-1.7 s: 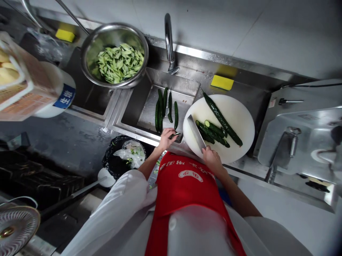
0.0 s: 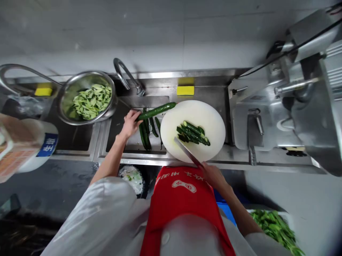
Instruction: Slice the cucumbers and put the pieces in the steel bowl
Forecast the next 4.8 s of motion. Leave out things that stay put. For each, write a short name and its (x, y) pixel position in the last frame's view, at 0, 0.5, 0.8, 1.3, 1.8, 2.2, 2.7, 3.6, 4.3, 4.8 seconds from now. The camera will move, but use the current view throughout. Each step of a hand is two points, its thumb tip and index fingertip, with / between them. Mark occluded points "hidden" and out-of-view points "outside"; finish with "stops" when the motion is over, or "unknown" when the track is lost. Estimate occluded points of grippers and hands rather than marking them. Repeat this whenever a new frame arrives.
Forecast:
steel cleaver: (188, 152) (194, 140) (194, 142) (199, 155) (205, 154) (219, 156) (212, 151) (192, 139) (194, 140) (194, 144)
long cucumber: (155, 112) (165, 141) (165, 139) (163, 140) (164, 140) (172, 143) (164, 155) (129, 163) (165, 141) (169, 142)
left hand: (143, 121)/(143, 114) (156, 145)/(162, 139) (181, 147)/(183, 141) (184, 148)/(187, 145) (185, 152)/(186, 143) (192, 146)/(196, 144) (174, 155)/(177, 149) (145, 156)/(140, 154) (179, 146)/(181, 142) (189, 149)/(191, 147)
right hand: (202, 167)/(202, 168) (205, 153)/(207, 155) (205, 156)/(208, 157) (213, 174)/(214, 174) (217, 173)/(219, 174) (225, 175)/(226, 178) (218, 169)/(218, 171) (200, 149)/(203, 150) (204, 154)/(206, 154) (206, 159)/(208, 159)

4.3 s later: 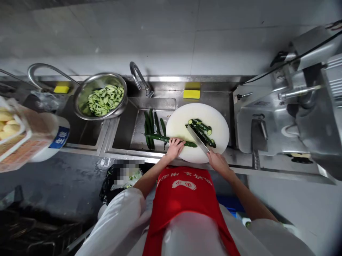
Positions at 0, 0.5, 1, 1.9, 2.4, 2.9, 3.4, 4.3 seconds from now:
steel cleaver: (198, 140) (198, 144) (198, 145) (185, 144) (198, 145) (193, 145) (191, 149) (184, 148)
long cucumber: (170, 140) (174, 141) (172, 141) (164, 139) (179, 142) (175, 141) (173, 140) (170, 141)
left hand: (184, 145)/(185, 142) (193, 149)/(195, 147) (188, 148)/(190, 147) (180, 146)/(180, 142) (190, 148)/(191, 146) (185, 146)/(186, 144) (184, 145)/(185, 144) (173, 142)/(174, 140)
right hand: (207, 154)/(209, 155) (210, 159)/(211, 159) (206, 159)/(208, 160) (198, 158)/(199, 159) (207, 162)/(209, 163) (202, 161)/(204, 162) (200, 165)/(202, 167) (193, 163)/(195, 164)

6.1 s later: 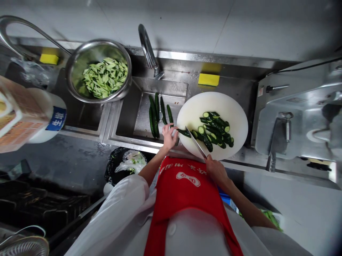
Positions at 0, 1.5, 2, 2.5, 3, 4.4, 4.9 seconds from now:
steel cleaver: (196, 143) (201, 148) (206, 153) (202, 146) (201, 144) (201, 148) (200, 147)
left hand: (179, 131)/(179, 130) (157, 130)/(158, 128) (193, 133)/(195, 129) (189, 131)/(184, 130) (193, 142)/(195, 141) (191, 145)/(194, 142) (190, 146)/(194, 143)
right hand: (206, 160)/(207, 162) (216, 163)/(218, 164) (222, 170)/(222, 170) (213, 162)/(214, 163) (215, 166)/(214, 165) (215, 166)/(214, 162) (213, 163)/(214, 163)

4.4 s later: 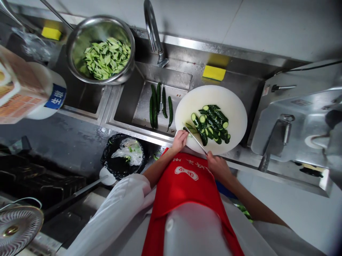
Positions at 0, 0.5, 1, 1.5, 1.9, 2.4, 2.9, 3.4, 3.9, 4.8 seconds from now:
cucumber chunk: (196, 121) (196, 121) (196, 121) (196, 122) (182, 119) (187, 133) (188, 132) (187, 133) (187, 133) (185, 133)
left hand: (187, 137)/(190, 134) (186, 138)/(189, 135) (186, 138)/(189, 135) (191, 118)/(194, 114) (186, 119)/(183, 117) (188, 133)/(189, 134) (187, 134)/(190, 134) (186, 134)/(189, 134) stops
right hand: (207, 159)/(207, 157) (206, 157)/(207, 157) (209, 158)/(211, 159) (208, 162)/(210, 162) (206, 156)/(207, 156) (206, 160)/(206, 158) (204, 159)/(205, 159) (202, 158)/(203, 158) stops

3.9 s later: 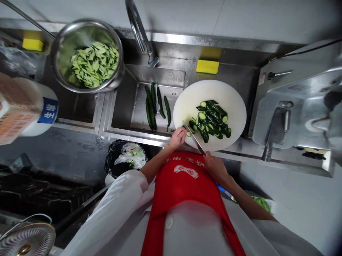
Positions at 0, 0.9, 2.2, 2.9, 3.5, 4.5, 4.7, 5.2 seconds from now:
steel cleaver: (194, 139) (193, 139) (194, 142) (193, 138) (199, 135) (195, 131) stops
cucumber chunk: hidden hidden hidden (198, 118) (188, 127) stops
left hand: (186, 133)/(189, 132) (185, 134)/(188, 133) (195, 123)/(201, 125) (194, 124)/(200, 121) (188, 125)/(185, 125) (189, 129)/(192, 128) stops
right hand: (204, 155)/(205, 156) (204, 156)/(205, 157) (210, 161)/(209, 159) (206, 156)/(207, 155) (207, 153)/(208, 154) (206, 152)/(206, 149) stops

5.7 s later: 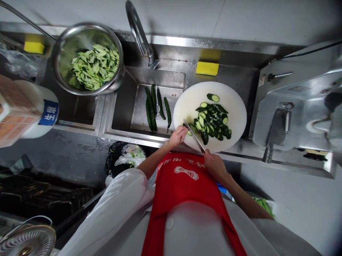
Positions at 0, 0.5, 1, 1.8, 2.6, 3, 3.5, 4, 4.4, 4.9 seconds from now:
steel cleaver: (194, 136) (194, 136) (190, 133) (190, 141) (194, 132) (193, 132) (193, 134) (191, 131) (189, 130) (191, 134)
cucumber chunk: hidden hidden hidden (200, 105) (182, 123) (183, 124) stops
left hand: (187, 132)/(190, 131) (186, 133)/(190, 131) (184, 134)/(189, 132) (197, 105)/(198, 102) (182, 124)/(181, 124) (183, 126)/(183, 126) (184, 127)/(186, 127) stops

